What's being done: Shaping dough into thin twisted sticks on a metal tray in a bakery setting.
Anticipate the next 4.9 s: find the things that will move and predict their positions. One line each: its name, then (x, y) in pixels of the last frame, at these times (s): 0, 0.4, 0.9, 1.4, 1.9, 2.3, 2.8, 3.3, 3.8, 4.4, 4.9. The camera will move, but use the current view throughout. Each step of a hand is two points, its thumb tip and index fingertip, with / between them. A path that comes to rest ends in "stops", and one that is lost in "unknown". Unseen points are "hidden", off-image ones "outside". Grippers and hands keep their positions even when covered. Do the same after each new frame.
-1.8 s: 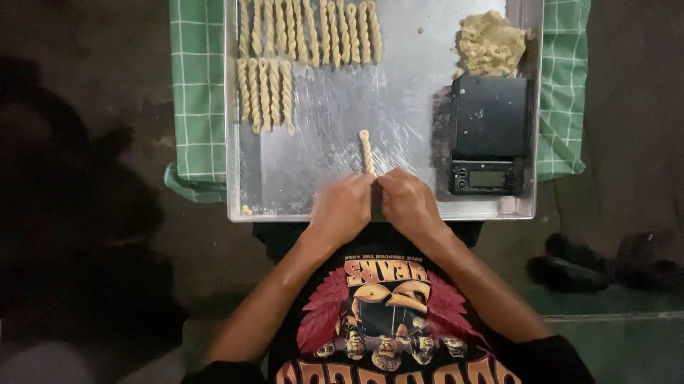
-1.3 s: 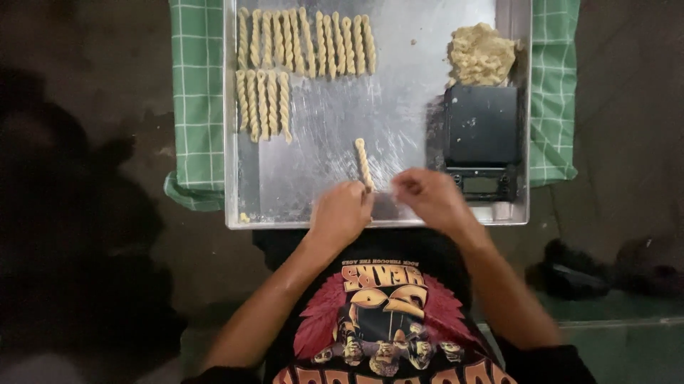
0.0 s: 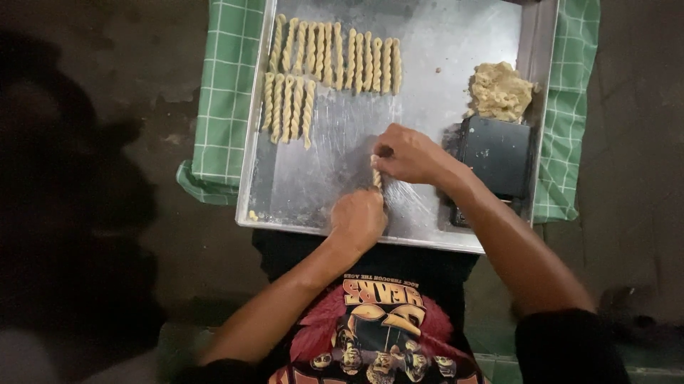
twisted dough stick: (377, 180) (379, 182) (377, 178) (330, 126) (318, 110) (318, 109) (319, 110) (325, 110) stops
left hand: (373, 202)/(369, 202) (373, 201)/(369, 198) (367, 204)/(363, 201) (326, 150)/(322, 155) (315, 138)/(309, 142) (315, 139)/(309, 141) (312, 153)/(308, 148) (305, 142)/(303, 151) (304, 142)/(299, 153) (384, 184)/(385, 176) (385, 190)/(382, 184)
right hand: (374, 170)/(379, 161) (379, 171)/(379, 164) (385, 161)/(380, 158) (333, 99)/(327, 97) (318, 80)/(309, 76) (319, 82)/(314, 73) (318, 127)/(320, 124) (320, 139)/(324, 137) (377, 143)/(374, 139) (418, 157)/(414, 152) (486, 101)/(508, 99)

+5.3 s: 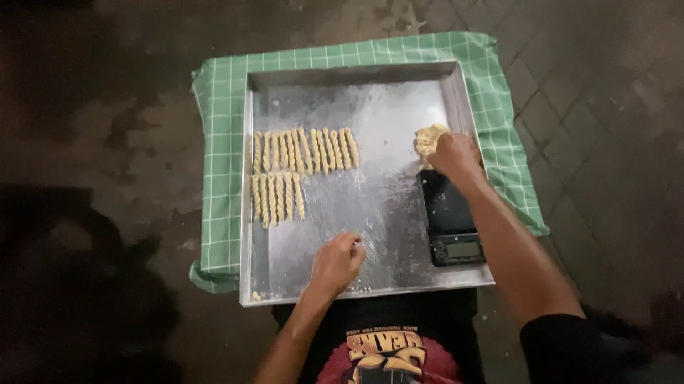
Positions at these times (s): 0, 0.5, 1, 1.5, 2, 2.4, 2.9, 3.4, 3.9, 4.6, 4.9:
small dough piece: hidden hidden hidden hidden (450, 146) (452, 178) (444, 203) (444, 203) (429, 206) (372, 245) (369, 241)
left hand: (361, 251)/(360, 245) (363, 253)/(361, 246) (364, 251)/(359, 246) (363, 249)/(359, 244) (363, 251)/(360, 244) (361, 250)/(359, 244) (364, 249)/(361, 243) (363, 249)/(361, 243) (365, 249)/(363, 241) (370, 244)/(375, 244) (371, 247)/(373, 235)
right hand: (431, 158)/(444, 153) (438, 154)/(441, 154) (427, 156)/(436, 149) (429, 149)/(437, 151) (443, 139)/(442, 143) (447, 178)/(456, 169) (500, 191)/(501, 195) (484, 197)/(487, 198) (428, 208)/(434, 210) (372, 248)/(375, 234) (374, 242)/(375, 245)

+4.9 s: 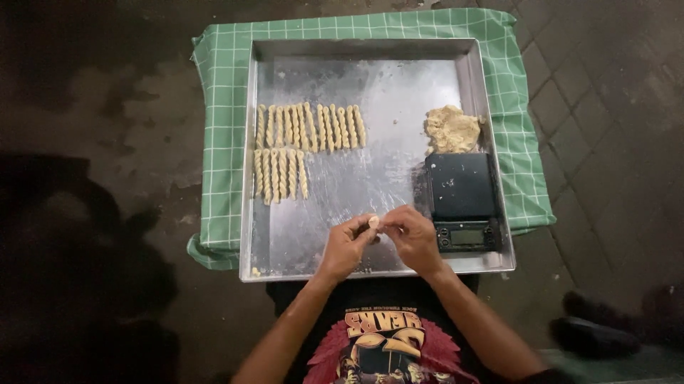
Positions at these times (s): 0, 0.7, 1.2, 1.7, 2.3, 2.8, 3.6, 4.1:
left hand: (377, 227)/(380, 215) (377, 232)/(382, 215) (369, 221)/(371, 218) (378, 228)/(379, 219) (374, 229)/(382, 218) (361, 222)/(372, 223) (370, 225)/(378, 221) (377, 224)/(387, 233)
right hand: (380, 223)/(381, 225) (376, 229)/(381, 227) (372, 228)/(370, 226) (372, 232)/(377, 220) (375, 230)/(377, 218) (364, 238)/(366, 230) (374, 229)/(372, 225) (376, 230)/(375, 226)

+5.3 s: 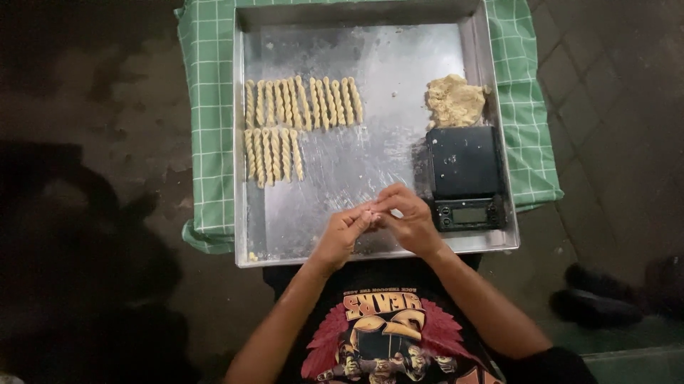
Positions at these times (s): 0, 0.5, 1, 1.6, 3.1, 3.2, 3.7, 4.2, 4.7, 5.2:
left hand: (376, 208)/(385, 210) (367, 203)/(378, 214) (368, 214)/(368, 205) (371, 211)/(379, 203) (370, 210)/(375, 223) (371, 223)/(375, 233) (362, 202)/(369, 211) (366, 211)/(366, 188) (363, 204)/(368, 198) (366, 203)/(375, 197)
right hand: (371, 214)/(372, 208) (366, 215)/(366, 208) (371, 216)/(372, 205) (365, 219)/(369, 208) (371, 219)/(372, 212) (369, 228)/(366, 216) (369, 212)/(368, 202) (362, 227)/(366, 217) (364, 218)/(368, 208) (364, 212)/(363, 202)

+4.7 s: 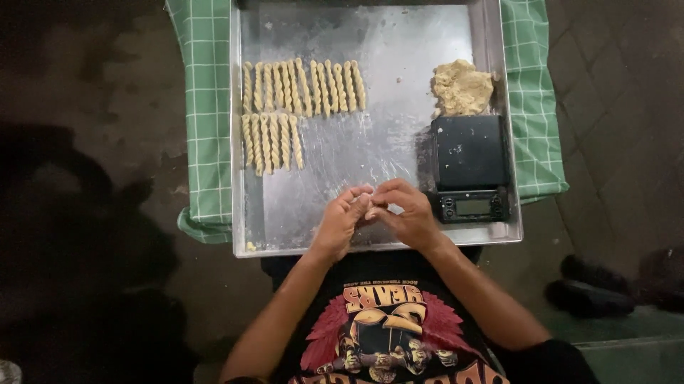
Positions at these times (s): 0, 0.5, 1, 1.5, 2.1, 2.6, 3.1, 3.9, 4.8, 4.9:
small dough piece: (369, 211) (370, 204) (371, 201) (369, 198) (369, 201) (368, 198) (368, 197) (383, 196) (471, 144) (471, 144)
left hand: (365, 195)/(370, 189) (368, 194)/(377, 187) (378, 199)/(376, 195) (377, 197)/(381, 198) (372, 196)/(381, 193) (377, 202)/(374, 190) stops
right hand: (366, 210)/(371, 199) (366, 204)/(366, 193) (369, 201)/(365, 193) (371, 205)/(363, 191) (372, 206)/(365, 196) (369, 205)/(373, 194) (372, 201)/(361, 190) (378, 202)/(386, 191) (501, 158)/(512, 145) (490, 158)/(502, 144)

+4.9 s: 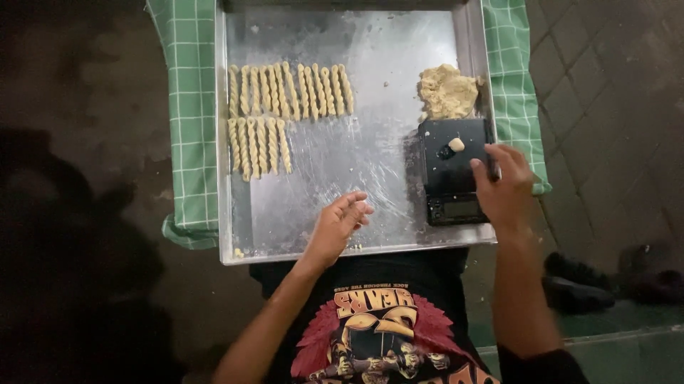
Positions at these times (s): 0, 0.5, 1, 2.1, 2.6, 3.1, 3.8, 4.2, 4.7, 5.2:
small dough piece: (456, 145) (411, 175) (366, 205) (360, 196) hidden hidden hidden hidden hidden hidden
left hand: (362, 204)/(364, 195) (363, 203)/(365, 195) (367, 202)/(372, 198) (358, 200)/(349, 180) (319, 188)/(316, 178) (307, 190)/(306, 178) (299, 192)/(299, 182) (298, 193)/(299, 181) (295, 196)/(296, 184) (291, 197)/(292, 185)
right hand: (476, 159)/(486, 146) (443, 151)/(441, 146) (360, 211)/(356, 196) (360, 198)/(359, 195) (336, 182)/(354, 148) (329, 208)/(346, 169) (331, 184)/(346, 146) (330, 221)/(340, 173) (322, 163)/(341, 123) (324, 175)/(335, 135)

